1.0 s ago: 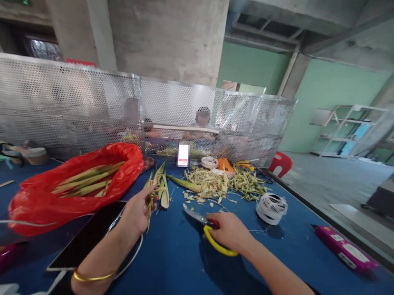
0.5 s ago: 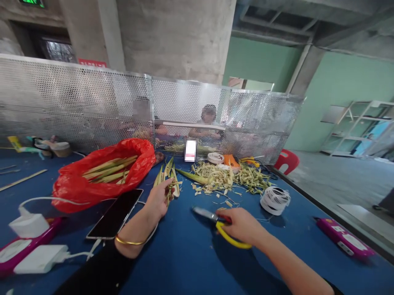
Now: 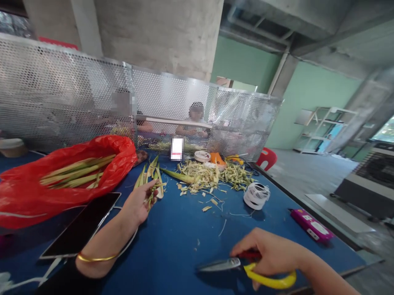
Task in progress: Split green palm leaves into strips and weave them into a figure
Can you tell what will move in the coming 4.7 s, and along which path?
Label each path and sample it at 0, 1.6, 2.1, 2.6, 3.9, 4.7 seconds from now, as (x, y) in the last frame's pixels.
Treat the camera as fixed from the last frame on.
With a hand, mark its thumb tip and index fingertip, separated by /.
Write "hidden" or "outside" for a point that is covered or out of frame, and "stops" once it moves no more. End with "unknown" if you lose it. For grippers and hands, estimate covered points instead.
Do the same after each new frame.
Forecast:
red and yellow handled scissors: (245, 264) (248, 222) (234, 204) (264, 239) (212, 201) (197, 202)
woven palm leaf figure: (151, 196) (160, 201) (161, 202) (162, 203) (160, 202) (162, 206)
left hand: (157, 181)/(159, 181) (166, 189)/(169, 187) unknown
right hand: (250, 276)/(237, 261) (248, 229)/(241, 220) (235, 203)/(232, 200) (262, 243)/(251, 234) (217, 206)/(213, 198) (202, 209)/(198, 198)

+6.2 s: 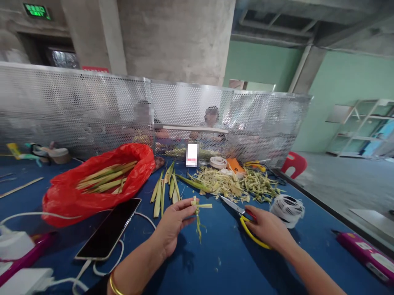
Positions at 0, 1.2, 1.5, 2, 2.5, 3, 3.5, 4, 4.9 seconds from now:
red and yellow handled scissors: (244, 216) (250, 215) (250, 215) (250, 215) (250, 215) (239, 216) (231, 214) (240, 213) (237, 213)
woven palm leaf figure: (196, 210) (208, 217) (208, 214) (214, 212) (204, 211) (197, 207) (191, 204) (197, 206) (220, 229)
left hand: (199, 206)/(197, 201) (211, 219)/(206, 219) (209, 217)/(206, 215) (203, 211)/(197, 198) (207, 211)/(204, 212) (198, 204)/(197, 206) (194, 203)/(193, 203) (198, 206)/(195, 204) (215, 220)/(216, 230)
right hand: (248, 220)/(244, 208) (212, 215)/(213, 221) (212, 216)/(212, 214) (224, 216)/(218, 217) (218, 227)/(206, 224) (265, 229)/(248, 212) (237, 233)/(228, 209) (231, 224)/(232, 212) (224, 225)/(225, 210)

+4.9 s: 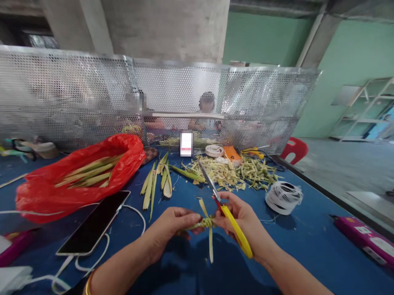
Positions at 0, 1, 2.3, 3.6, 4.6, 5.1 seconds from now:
red and yellow handled scissors: (222, 206) (211, 220) (212, 221) (217, 218) (225, 220) (225, 225)
woven palm leaf figure: (207, 222) (172, 192) (175, 193) (175, 191) (188, 208) (188, 211)
left hand: (201, 213)/(204, 223) (174, 191)/(175, 190) (177, 193)/(178, 191) (176, 191)/(179, 189) (187, 202)/(188, 209) (187, 206)/(190, 211)
right hand: (211, 219)/(215, 201) (208, 233)/(209, 207) (209, 231)/(209, 210) (210, 228)/(213, 206) (220, 235)/(214, 209) (222, 240)/(213, 218)

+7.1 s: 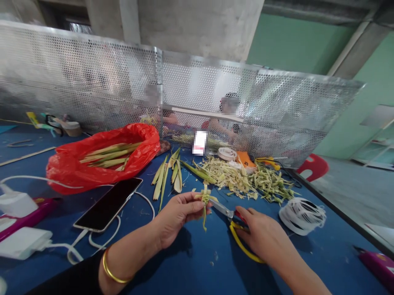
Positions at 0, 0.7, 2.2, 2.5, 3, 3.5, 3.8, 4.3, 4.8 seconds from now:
red and yellow handled scissors: (235, 220) (251, 225) (251, 225) (251, 225) (251, 225) (251, 225) (251, 225) (251, 225) (239, 219)
woven palm leaf figure: (205, 199) (204, 206) (209, 210) (208, 212) (206, 211) (204, 204) (204, 205) hidden hidden
left hand: (209, 203)/(207, 201) (207, 201)/(206, 205) (209, 200)/(207, 215) (210, 202)/(206, 215) (206, 198)/(202, 211) (208, 201)/(201, 207) (206, 197)/(201, 208) (204, 198)/(202, 201) (201, 200)/(201, 204)
right hand: (243, 226)/(236, 212) (205, 214)/(208, 226) (214, 214)/(215, 224) (213, 219)/(214, 227) (212, 218)/(214, 226) (209, 215)/(208, 217) (209, 216)/(209, 225) (250, 179)/(241, 183) (251, 231)/(242, 218)

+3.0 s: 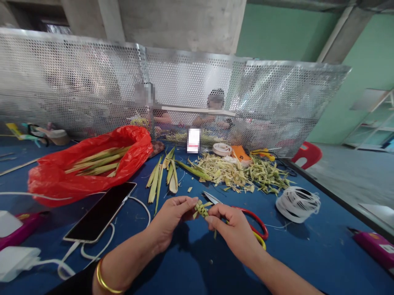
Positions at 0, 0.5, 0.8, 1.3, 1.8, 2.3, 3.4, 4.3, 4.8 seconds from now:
red and yellow handled scissors: (246, 220) (246, 220) (246, 220) (246, 220) (233, 215) (242, 203) (328, 171) (280, 178) (234, 212)
left hand: (200, 197)/(197, 211) (202, 200)/(196, 207) (199, 196)/(196, 208) (198, 198)/(197, 200) (197, 200)/(197, 203) (207, 215)/(190, 189) (241, 163)/(237, 159) unknown
right hand: (208, 217)/(210, 225) (204, 214)/(203, 217) (204, 216)/(205, 224) (244, 174)/(236, 178) (248, 225)/(239, 213) (239, 212)/(229, 194) (292, 176)/(295, 175) (263, 183)/(264, 172) (243, 217)/(233, 206)

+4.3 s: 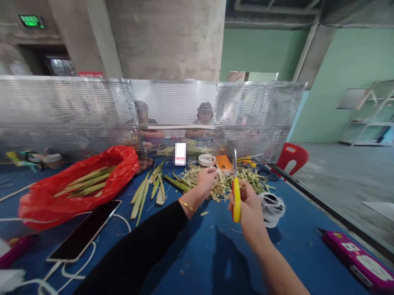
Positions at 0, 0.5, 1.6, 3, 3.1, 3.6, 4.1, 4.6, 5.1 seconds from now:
red and yellow handled scissors: (236, 188) (207, 222) hidden (208, 213) stops
long green palm leaf: (143, 201) (142, 200) (170, 215) (178, 217) (177, 217) (180, 222) (182, 224) (179, 221) (179, 219)
right hand: (228, 193)/(231, 182) (217, 226)/(210, 217) (185, 209)/(179, 202) (177, 233)/(179, 232) (176, 234)/(179, 233) (175, 230)/(179, 231) (176, 233)/(182, 228) (177, 229)/(184, 228) (179, 226)/(185, 226)

